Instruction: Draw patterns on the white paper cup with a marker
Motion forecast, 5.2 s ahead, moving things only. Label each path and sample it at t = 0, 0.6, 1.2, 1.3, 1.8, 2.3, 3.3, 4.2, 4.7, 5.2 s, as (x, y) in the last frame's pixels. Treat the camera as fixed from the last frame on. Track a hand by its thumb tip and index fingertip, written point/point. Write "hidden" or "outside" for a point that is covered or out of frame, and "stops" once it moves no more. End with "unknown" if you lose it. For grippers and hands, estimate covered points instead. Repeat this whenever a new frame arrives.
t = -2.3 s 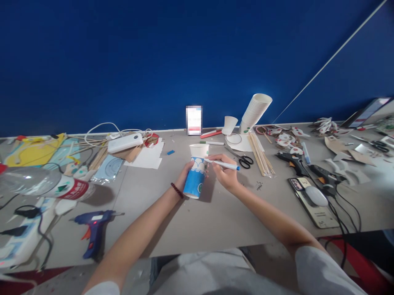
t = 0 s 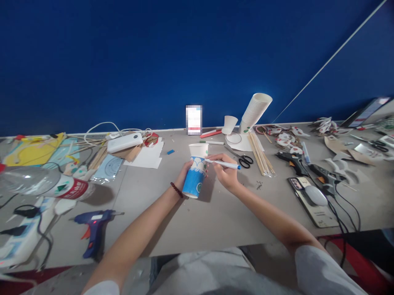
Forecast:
left hand: (194, 159)/(204, 162) (195, 159)/(205, 162) (195, 158)/(205, 161) (194, 158)/(204, 160) (196, 160)/(206, 163) (202, 165)/(209, 168) stops

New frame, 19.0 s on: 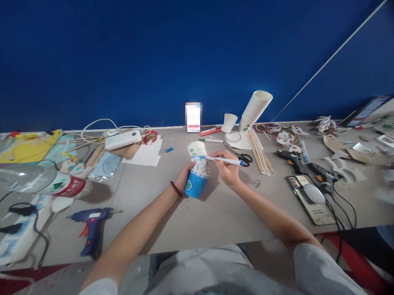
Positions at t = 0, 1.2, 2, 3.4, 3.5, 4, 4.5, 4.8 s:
left hand: (197, 161)/(207, 164) (197, 162)/(207, 163) (197, 161)/(207, 164) (198, 158)/(209, 160) (199, 159)/(209, 162) (201, 162)/(202, 157) (201, 163)/(202, 157) (196, 158)/(206, 162)

